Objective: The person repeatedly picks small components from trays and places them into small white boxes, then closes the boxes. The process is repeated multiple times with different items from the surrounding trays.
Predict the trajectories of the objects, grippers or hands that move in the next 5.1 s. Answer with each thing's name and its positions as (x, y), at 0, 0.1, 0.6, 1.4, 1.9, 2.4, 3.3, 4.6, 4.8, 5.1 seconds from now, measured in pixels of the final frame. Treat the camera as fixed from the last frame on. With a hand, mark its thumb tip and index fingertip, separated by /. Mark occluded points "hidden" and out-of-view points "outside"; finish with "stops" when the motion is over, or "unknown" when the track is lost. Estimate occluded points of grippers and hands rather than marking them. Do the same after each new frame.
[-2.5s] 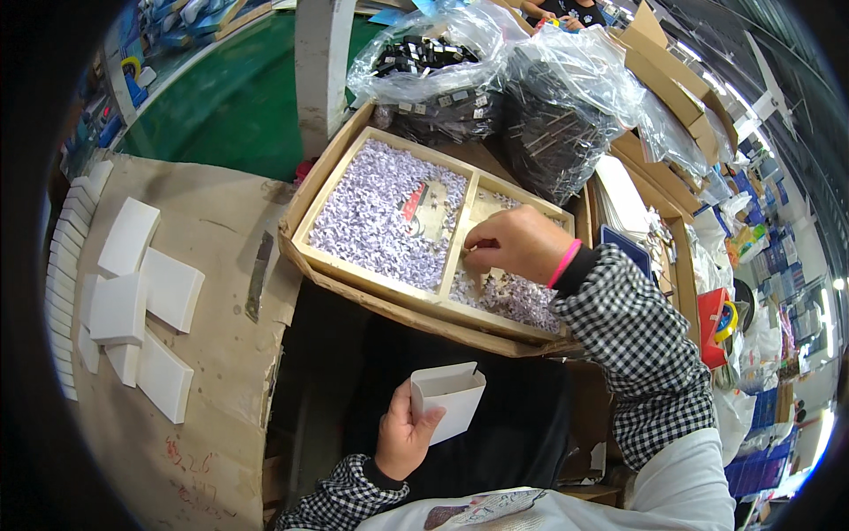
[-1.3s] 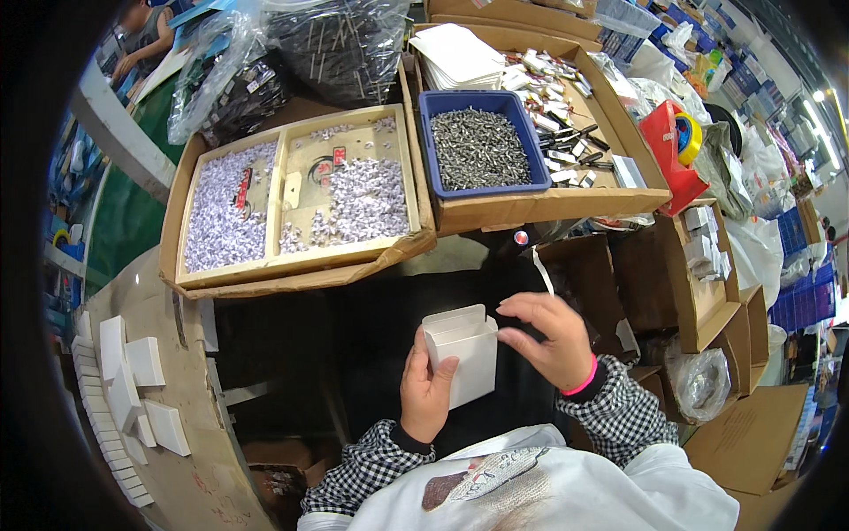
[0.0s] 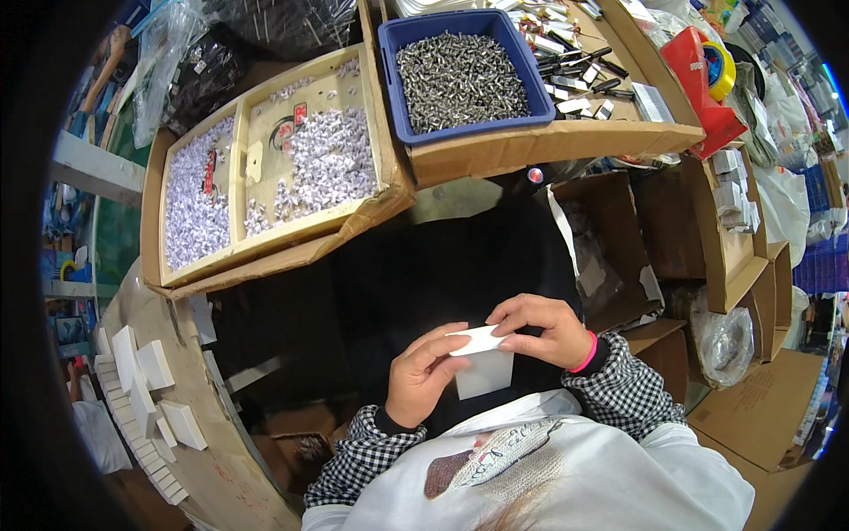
small white cardboard box: (483, 361) (482, 362) (485, 355) (485, 358) (484, 361) (480, 365) (454, 343) (464, 358) (463, 351) (467, 351)
piece of clear tape: hidden hidden hidden hidden hidden hidden hidden (723, 126) (702, 148) (520, 295)
left hand: (463, 359)/(466, 336) (465, 359)/(465, 337) (520, 377)/(448, 297) (518, 372)/(455, 309) (493, 369)/(477, 331) (478, 358)/(483, 338) (435, 328)/(431, 313) (450, 350)/(445, 326) (445, 339)/(442, 319) (461, 351)/(455, 324)
right hand: (502, 348)/(497, 333) (498, 347)/(494, 333) (498, 351)/(485, 332) (506, 348)/(488, 332) (505, 359)/(498, 331) (500, 354)/(493, 334) (642, 207)/(649, 202) (725, 136)/(714, 132) (699, 158)/(690, 156) (536, 298)/(520, 299)

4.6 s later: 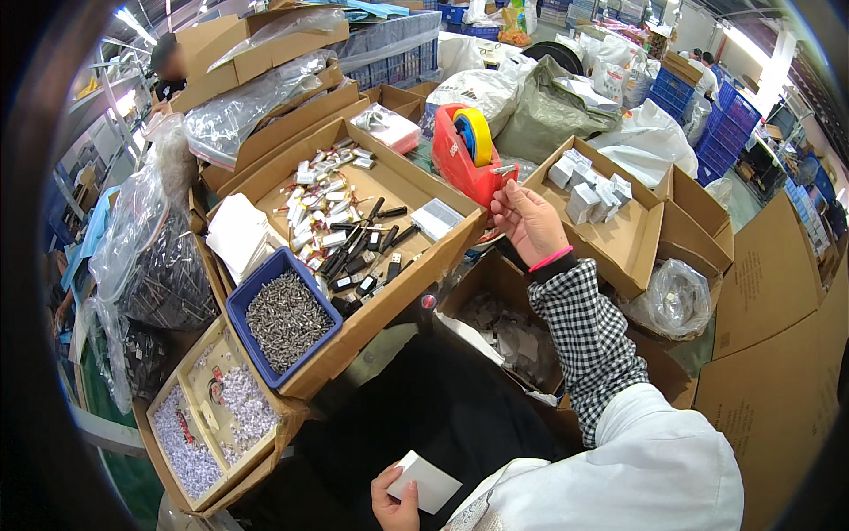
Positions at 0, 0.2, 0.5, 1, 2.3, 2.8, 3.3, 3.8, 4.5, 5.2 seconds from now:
small white cardboard box: (426, 483) (420, 479) (438, 475) (433, 470) (296, 486) hidden hidden hidden hidden hidden
small white cardboard box: (237, 230) (237, 230) (237, 230) (237, 230) (237, 230) (237, 230) (237, 230) (261, 209) (340, 479) (381, 461)
piece of clear tape: (507, 175) (493, 218) (429, 424) (411, 466) hidden hidden hidden hidden hidden hidden
left hand: (411, 483)/(397, 469) (401, 478)/(388, 466) (419, 480)/(402, 464) (422, 483)/(386, 463) (305, 526)/(271, 522) unknown
right hand: (513, 182)/(504, 187) (495, 229)/(488, 233) (439, 420)/(432, 426) (417, 459)/(412, 447) (405, 470)/(389, 458) (396, 480)/(395, 480) (269, 227)/(275, 218) (272, 190)/(288, 189) (388, 440)/(369, 420) (402, 458)/(375, 433)

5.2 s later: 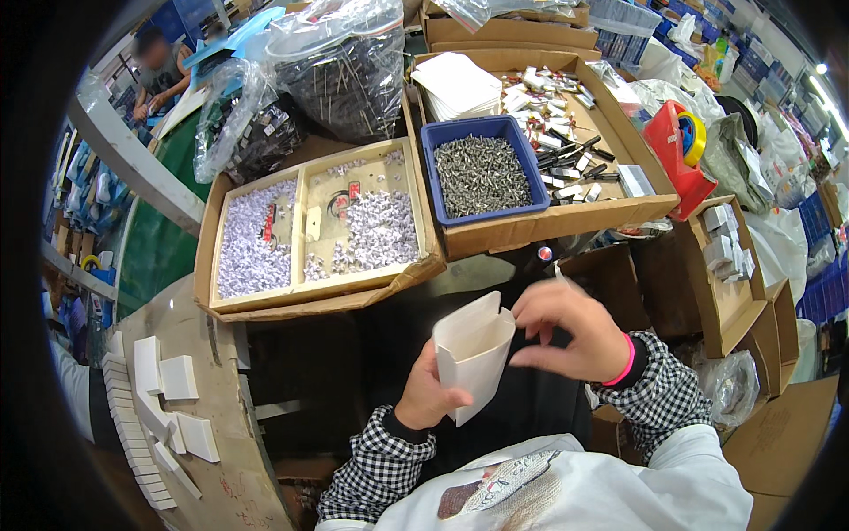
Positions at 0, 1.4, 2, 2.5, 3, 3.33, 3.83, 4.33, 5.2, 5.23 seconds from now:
small white cardboard box: (474, 357) (497, 391) (491, 401) (498, 402) (502, 409) (499, 411) (501, 409) (506, 404) (500, 408) (500, 408)
left hand: (473, 401)/(468, 323) (477, 385)/(481, 371) (467, 386)/(472, 372) (484, 396)/(476, 362) (475, 412)/(517, 355) (466, 399)/(516, 367) (480, 402)/(516, 363) (479, 385)/(528, 369) (471, 382)/(520, 360) (472, 384)/(517, 359)
right hand: (519, 360)/(521, 320) (520, 377)/(515, 368) (516, 378)/(507, 368) (518, 387)/(501, 370) (519, 393)/(506, 378) (520, 410)/(505, 389) (519, 395)/(506, 380) (524, 383)/(505, 370) (516, 391)/(500, 374) (515, 392)/(500, 373)

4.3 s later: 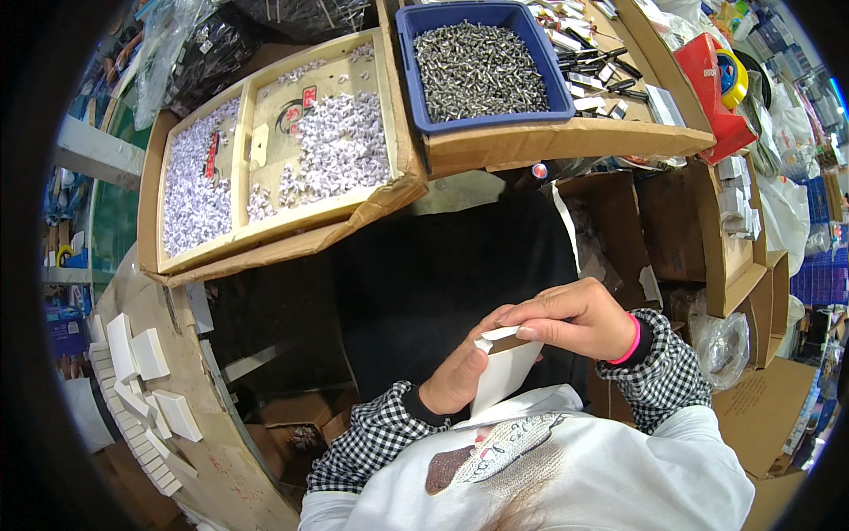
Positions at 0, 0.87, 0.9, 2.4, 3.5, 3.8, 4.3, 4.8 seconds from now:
small white cardboard box: (503, 366) (496, 371) (496, 371) (494, 370) (484, 364) (490, 361) (488, 369) (480, 364)
left hand: (471, 347)/(527, 315) (461, 343)/(518, 305) (462, 344)/(514, 303) (484, 364)/(479, 329) (480, 347)/(459, 312) (486, 342)/(472, 313) (475, 359)/(464, 332) (462, 341)/(455, 319)
right hand: (526, 342)/(503, 324) (515, 349)/(496, 329) (514, 349)/(496, 326) (527, 347)/(515, 326) (504, 339)/(498, 308) (515, 332)/(505, 315) (504, 349)/(499, 323) (603, 261)/(602, 238)

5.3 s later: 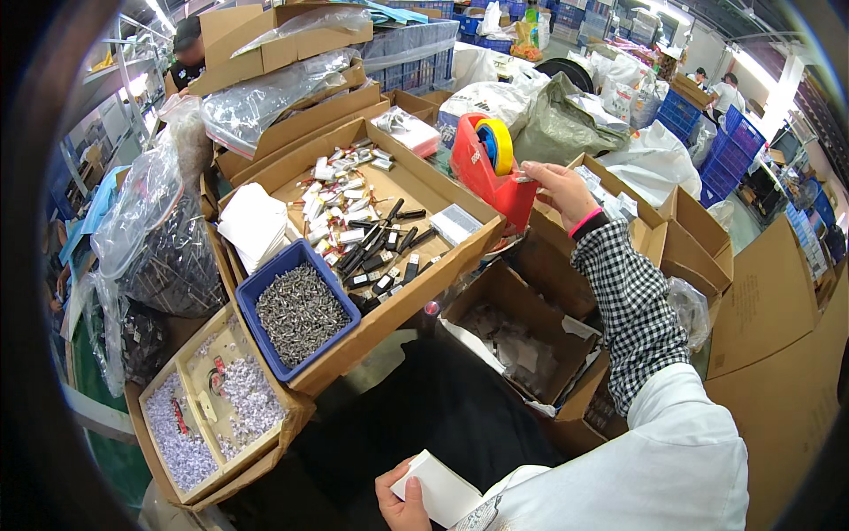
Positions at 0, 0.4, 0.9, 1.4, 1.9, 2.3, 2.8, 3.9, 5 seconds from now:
small white cardboard box: (440, 490) (437, 491) (409, 487) (409, 483) (406, 488) (405, 487) (405, 486) (403, 486) (415, 492)
piece of clear tape: (519, 171) (522, 161) (537, 188) (461, 314) (401, 470) (398, 473) (397, 471) (396, 470) hidden
left hand: (413, 478)/(407, 466) (420, 484)/(400, 468) (383, 480)/(361, 468) (393, 482)/(372, 471) (406, 488)/(382, 473) (410, 489)/(381, 473) (410, 488)/(384, 473) (413, 488)/(383, 473) (380, 485)/(379, 477)
right hand: (530, 166)/(520, 169) (532, 154)/(520, 163) (541, 194)/(532, 198) (471, 321)/(465, 323) (406, 468)/(393, 440) (404, 470)/(394, 447) (403, 468)/(394, 449) (402, 469)/(396, 451) (429, 495)/(422, 470)

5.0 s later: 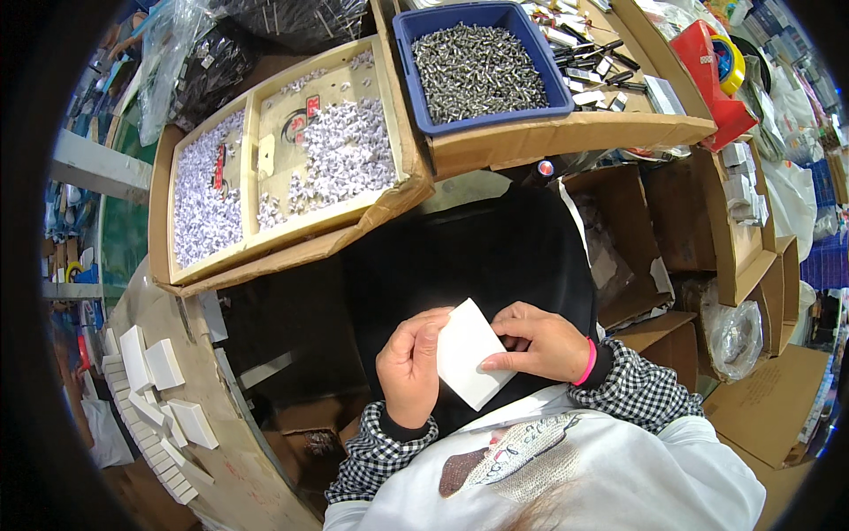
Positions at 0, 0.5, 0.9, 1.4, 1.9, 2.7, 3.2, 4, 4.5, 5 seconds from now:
small white cardboard box: (472, 353) (494, 327) (507, 325) (491, 330) (490, 322) (485, 315) (466, 305) (465, 307) (470, 319) (475, 327)
small printed paper slip: (663, 96) (663, 96) (663, 96) (649, 107) (653, 109) (638, 32) outside (592, 3) (482, 279) (484, 297)
small silver battery with wire: hidden hidden hidden hidden hidden hidden hidden (603, 12) (473, 276) (473, 295)
left hand: (441, 329)/(444, 318) (488, 350)/(455, 285) (513, 382)/(512, 288) (466, 347)/(508, 304) (463, 335)/(507, 296) (449, 333)/(504, 288) (433, 316)/(491, 277) (415, 305)/(487, 277) (424, 316)/(487, 280) (444, 326)/(488, 280)
right hand: (483, 364)/(485, 329) (496, 331)/(490, 302) (622, 216)/(604, 220) (659, 99)/(651, 91) (665, 106)/(655, 96) (649, 26)/(639, 8) outside (601, 11)/outside (514, 279)/(496, 264) (512, 296)/(482, 288)

